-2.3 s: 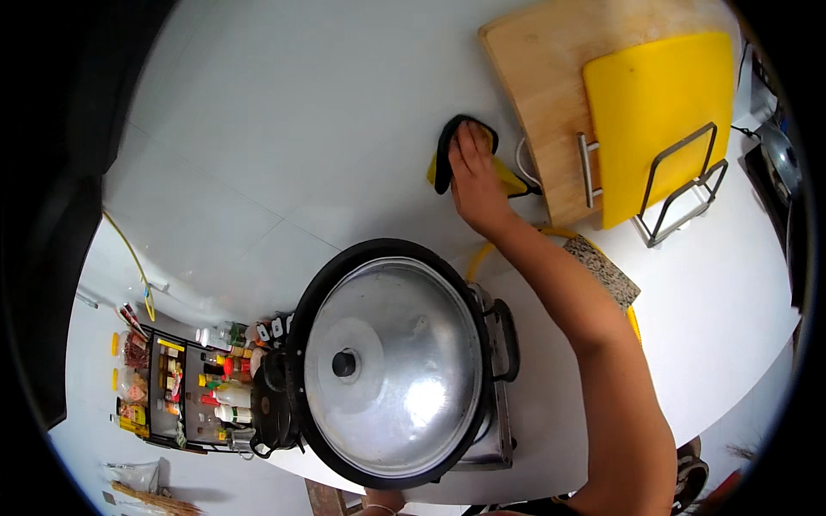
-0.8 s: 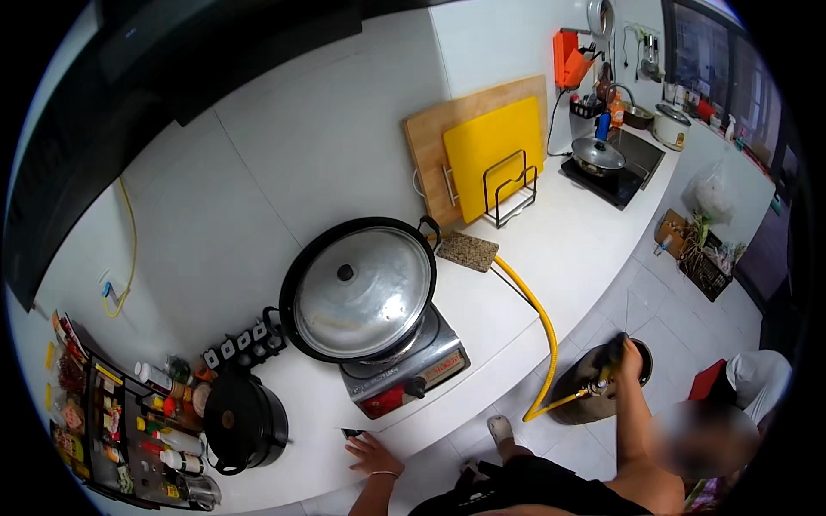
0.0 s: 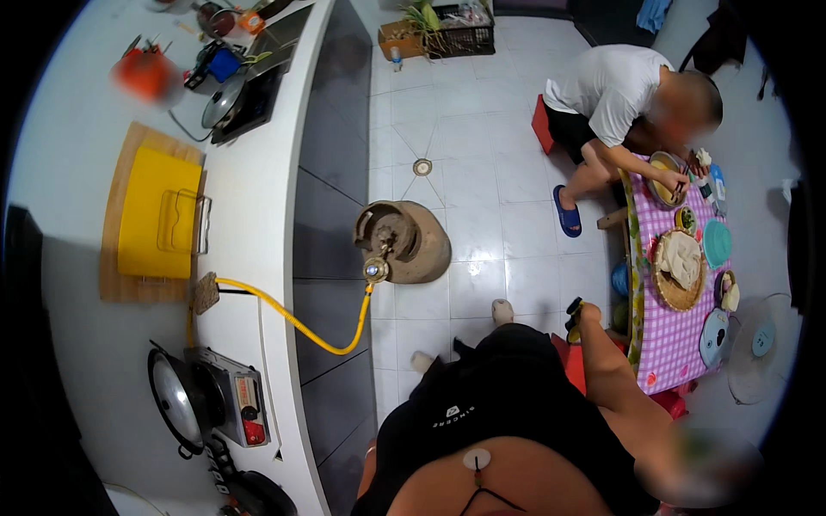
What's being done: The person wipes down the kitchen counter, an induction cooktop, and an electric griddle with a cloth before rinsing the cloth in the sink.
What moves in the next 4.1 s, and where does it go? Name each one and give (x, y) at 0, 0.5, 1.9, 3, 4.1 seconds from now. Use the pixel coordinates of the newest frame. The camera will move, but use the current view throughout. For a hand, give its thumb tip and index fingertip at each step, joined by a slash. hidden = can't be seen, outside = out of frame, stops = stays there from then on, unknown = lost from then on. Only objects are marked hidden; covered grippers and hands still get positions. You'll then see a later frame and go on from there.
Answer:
yellow and dark gray cloth: (574, 320) (534, 181) outside (279, 20) (272, 33)
left hand: (390, 441)/(369, 434) (377, 283)/(377, 282) (384, 86)/(381, 95) (269, 27)/(272, 23) (261, 40)/(264, 34)
right hand: (578, 303)/(572, 307) (543, 174)/(536, 164) outside (278, 11)/(280, 15) (242, 19)/(242, 24)

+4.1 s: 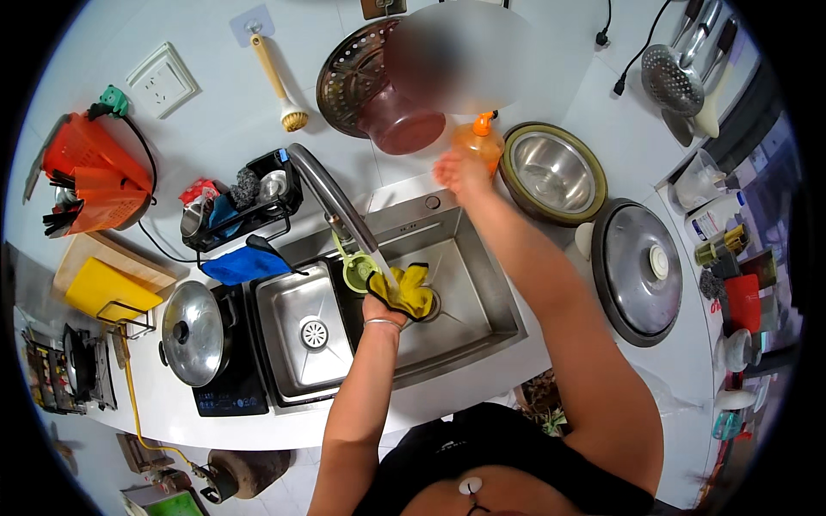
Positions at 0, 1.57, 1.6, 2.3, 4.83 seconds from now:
yellow and dark gray cloth: (403, 290) (407, 309) (409, 309) (398, 315) (400, 333)
left hand: (378, 271)/(398, 267) (402, 305)/(411, 294) (405, 304)/(414, 294) (377, 319)/(393, 306) (397, 318)/(402, 320)
right hand: (459, 146)/(443, 156) (400, 279)/(394, 277) (405, 273)/(395, 275) (406, 296)/(395, 307) (385, 325)/(387, 316)

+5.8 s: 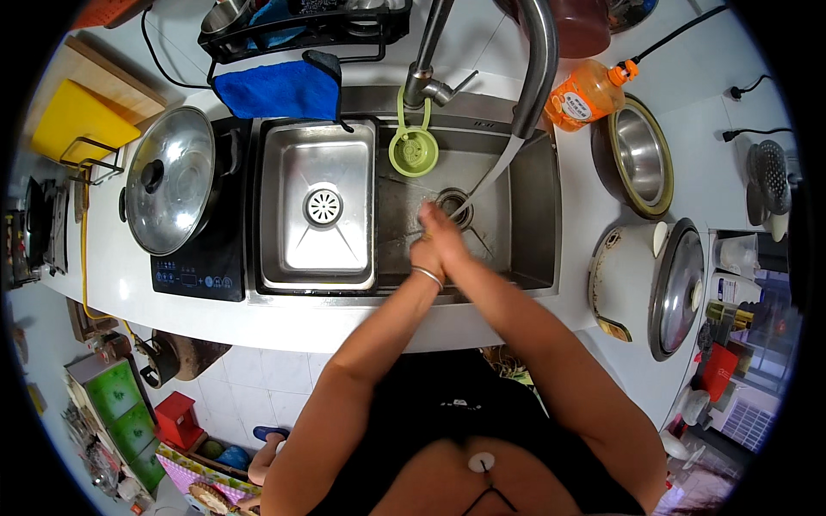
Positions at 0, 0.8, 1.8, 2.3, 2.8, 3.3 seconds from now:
yellow and dark gray cloth: (420, 231) (424, 235) (452, 219) (456, 225) (461, 211) (468, 212)
left hand: (432, 223)/(437, 230) (428, 216)/(430, 220) (412, 225)/(410, 213) (431, 220)/(427, 212) (454, 192)/(470, 204) (453, 201)/(458, 200)
right hand: (420, 223)/(422, 209) (429, 220)/(425, 214) (486, 222)/(481, 217) (484, 229)/(484, 212) (441, 215)/(451, 209) (450, 200)/(446, 196)

